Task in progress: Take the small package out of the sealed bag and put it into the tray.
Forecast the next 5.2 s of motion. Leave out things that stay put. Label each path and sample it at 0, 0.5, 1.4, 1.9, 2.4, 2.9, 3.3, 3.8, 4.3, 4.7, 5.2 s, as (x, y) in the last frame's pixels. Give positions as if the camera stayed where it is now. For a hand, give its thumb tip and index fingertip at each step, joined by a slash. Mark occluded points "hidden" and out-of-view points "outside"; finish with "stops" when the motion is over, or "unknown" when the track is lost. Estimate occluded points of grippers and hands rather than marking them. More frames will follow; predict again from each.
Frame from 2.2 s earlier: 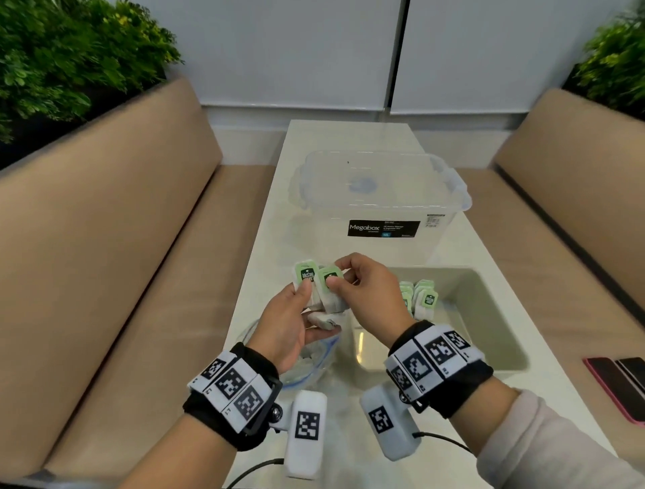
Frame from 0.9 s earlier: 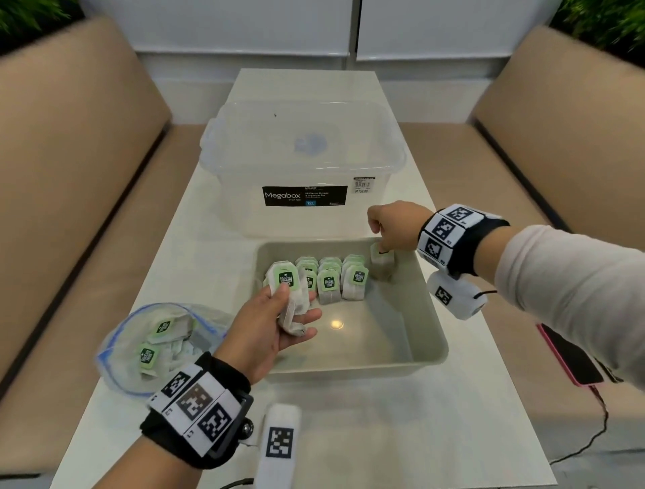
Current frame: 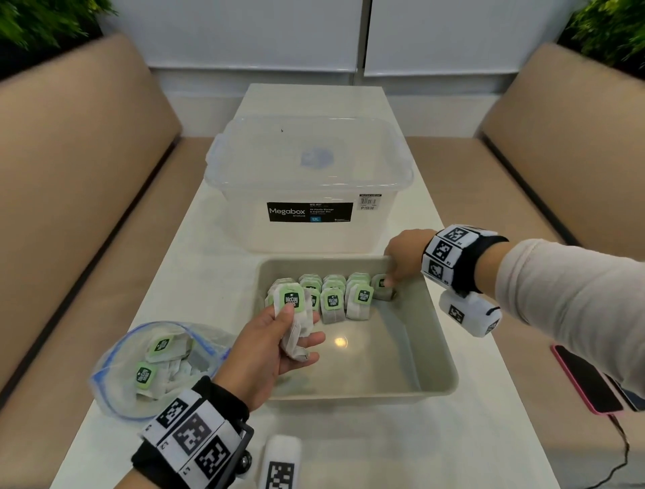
green-tagged tea packet: (291, 303) (298, 297) (337, 296) (383, 288) (384, 293) (384, 296) (382, 295) (382, 295) (382, 295) hidden hidden
green-tagged tea packet: hidden hidden (320, 341) (309, 353) (305, 349) (307, 351) (307, 343) (327, 319) (375, 286) (386, 302) (383, 307)
green-tagged tea packet: hidden hidden hidden hidden hidden hidden hidden hidden (315, 316) (307, 330) (307, 326)
left hand: (292, 301)/(310, 301) (304, 291)/(322, 299) (319, 319)/(347, 314) (308, 341)/(332, 328) (304, 341)/(327, 325) (306, 342)/(329, 328) (308, 338)/(310, 291) (326, 312)/(323, 265) (316, 321)/(325, 288) (311, 344)/(323, 303) (303, 343)/(318, 302)
right hand: (385, 280)/(401, 267) (318, 317)/(298, 301) (335, 284)/(337, 271) (381, 279)/(386, 272) (388, 272)/(393, 271) (391, 275)/(393, 274) (387, 272)/(390, 271) (331, 313)/(333, 295) (375, 271)/(375, 269) (391, 282)/(383, 282) (387, 282)/(392, 287)

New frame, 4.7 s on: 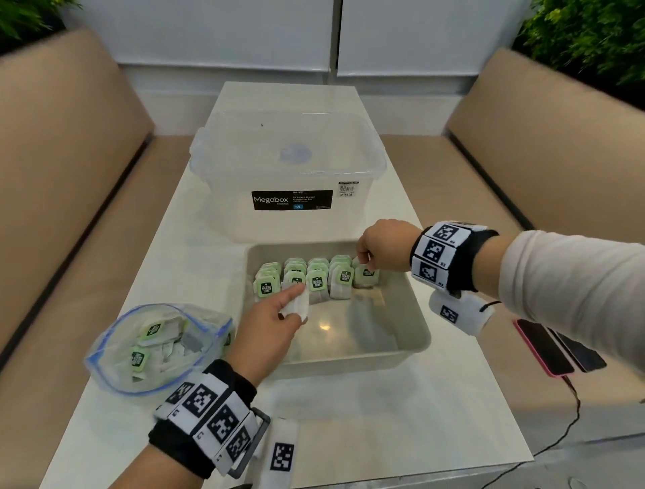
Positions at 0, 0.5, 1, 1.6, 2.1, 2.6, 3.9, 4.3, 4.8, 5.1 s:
clear zip bag with blue seal: (158, 346) (158, 346) (158, 346) (158, 346) (158, 346) (158, 346) (158, 346) (122, 357) (132, 377) (137, 373)
green-tagged tea packet: (296, 305) (295, 301) (302, 303) (319, 278) (346, 280) (366, 284) (357, 290) (348, 288) (335, 286) (335, 286)
left hand: (300, 316)/(310, 280) (293, 316)/(305, 279) (290, 319)/(307, 281) (332, 289)/(320, 309) (307, 296)/(307, 278) (243, 306)/(260, 274) (214, 281)/(223, 269) (126, 353)/(142, 339) (141, 397)/(154, 329) (152, 398)/(160, 331)
right hand: (371, 260)/(363, 261) (367, 262)/(372, 266) (369, 257)/(368, 254) (322, 272)/(322, 268) (351, 268)/(348, 265) (372, 265)/(372, 269) (359, 283)/(351, 287) (193, 292)/(187, 299) (187, 351)/(190, 354) (179, 362)/(182, 365)

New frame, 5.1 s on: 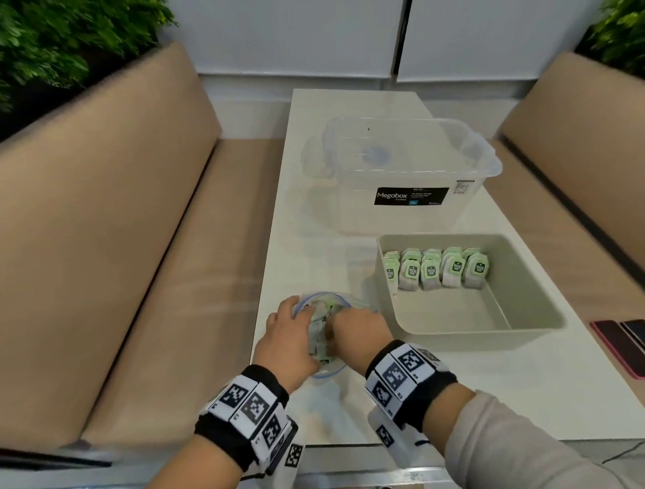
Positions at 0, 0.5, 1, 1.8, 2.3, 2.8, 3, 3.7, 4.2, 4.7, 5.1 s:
clear zip bag with blue seal: (322, 333) (343, 320) stops
green-tagged tea packet: hidden (322, 283) (349, 270) (415, 270) (393, 283) stops
green-tagged tea packet: hidden hidden hidden (346, 264) (347, 264) (349, 262) (350, 265) (402, 256) (423, 259) (411, 277) (408, 282)
left hand: (320, 358)/(316, 303) (286, 270)/(297, 266) (347, 275)/(354, 274) (356, 264)/(355, 256) (356, 264)/(354, 259) (357, 261)/(357, 258) (354, 264)/(357, 261) (412, 274)/(399, 248) (388, 266)/(380, 245) (385, 273)/(377, 250) (383, 272)/(377, 250)
right hand: (338, 329)/(335, 333) (331, 285)/(338, 291) (345, 254)/(351, 244) (407, 265)/(408, 261) (390, 279)/(391, 272) (412, 295)/(390, 305) (407, 291)/(384, 298) (400, 243)/(408, 240) (427, 246)/(429, 244) (416, 265)/(412, 264) (433, 290)/(412, 299)

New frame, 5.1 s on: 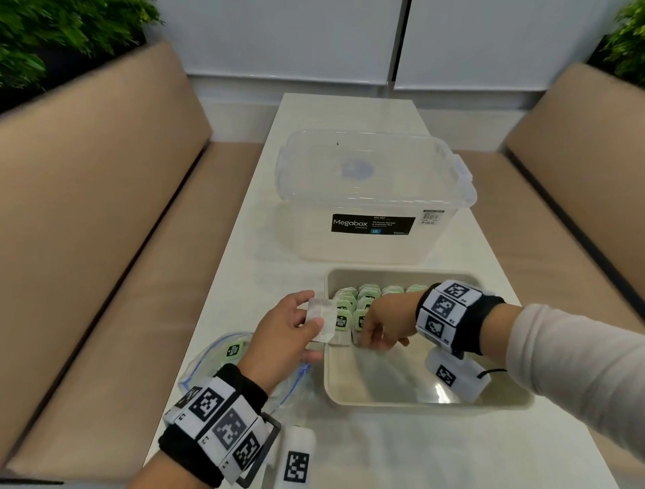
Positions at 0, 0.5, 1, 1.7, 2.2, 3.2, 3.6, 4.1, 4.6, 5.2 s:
clear zip bag with blue seal: (224, 360) (224, 360) (224, 360) (224, 360) (224, 360) (224, 360) (244, 389) (233, 395) (253, 379) (240, 388)
green-tagged tea packet: (321, 319) (326, 315) (373, 291) (402, 312) (394, 323) (387, 320) stops
left hand: (319, 320)/(317, 292) (320, 310)/(317, 280) (361, 263)/(367, 281) (354, 304)/(358, 275) (337, 334)/(329, 308) (335, 332)/(329, 322) (235, 344)/(246, 349) (204, 395)/(237, 337) (210, 391)/(236, 333) (212, 331)/(231, 313)
right hand: (387, 338)/(365, 345) (357, 323)/(344, 298) (374, 316)/(374, 294) (406, 302)/(403, 295) (402, 309)/(397, 307) (410, 334)/(386, 335) (352, 296)/(340, 299) (254, 383)/(256, 383) (231, 382)/(229, 363) (266, 345)/(269, 347)

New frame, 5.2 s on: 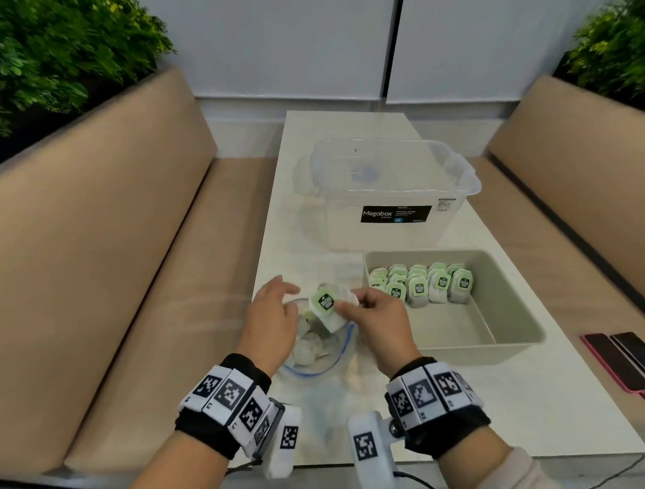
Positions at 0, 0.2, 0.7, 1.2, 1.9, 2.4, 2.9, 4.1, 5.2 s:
green-tagged tea packet: hidden hidden (390, 270) (460, 277) (431, 299) (423, 298) stops
green-tagged tea packet: (328, 305) (343, 271) (358, 264) (393, 266) (385, 278) (387, 279) (408, 274) (436, 282) (446, 289)
green-tagged tea packet: hidden hidden hidden hidden hidden hidden hidden (408, 258) (401, 275)
left hand: (287, 298)/(298, 284) (343, 266)/(324, 256) (361, 256)/(366, 253) (394, 259)/(396, 254) (389, 270)/(390, 266) (393, 276)/(383, 264) (417, 273)/(401, 254) (411, 255)/(412, 246) (392, 267)/(385, 257)
right hand: (334, 304)/(339, 303) (350, 274)/(355, 274) (402, 273)/(399, 260) (456, 265)/(463, 268) (433, 289)/(429, 286) (420, 265)/(418, 264) (411, 261)/(404, 252) (433, 278)/(420, 255) (440, 266)/(437, 266)

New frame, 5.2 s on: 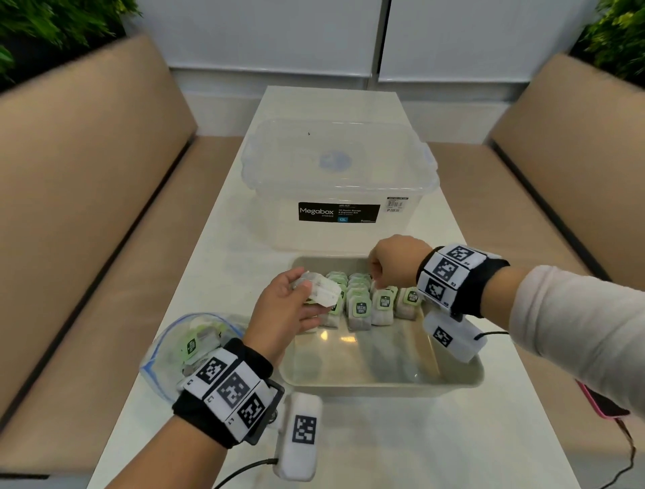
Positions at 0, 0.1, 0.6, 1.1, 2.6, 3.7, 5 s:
clear zip bag with blue seal: (186, 350) (186, 350) (186, 350) (186, 350) (186, 350) (205, 362) (196, 369)
green-tagged tea packet: (321, 290) (322, 286) (350, 281) (370, 281) hidden hidden (351, 322)
left hand: (309, 281)/(308, 267) (308, 277)/(308, 265) (338, 275)/(351, 264) (376, 288)/(378, 290) (286, 302)/(290, 265) (183, 340)/(199, 332) (202, 327)/(220, 289)
right hand: (379, 279)/(377, 278) (368, 273)/(358, 262) (356, 278)/(352, 264) (371, 274)/(372, 266) (420, 321)/(413, 322) (223, 308)/(220, 314) (214, 303)/(213, 289)

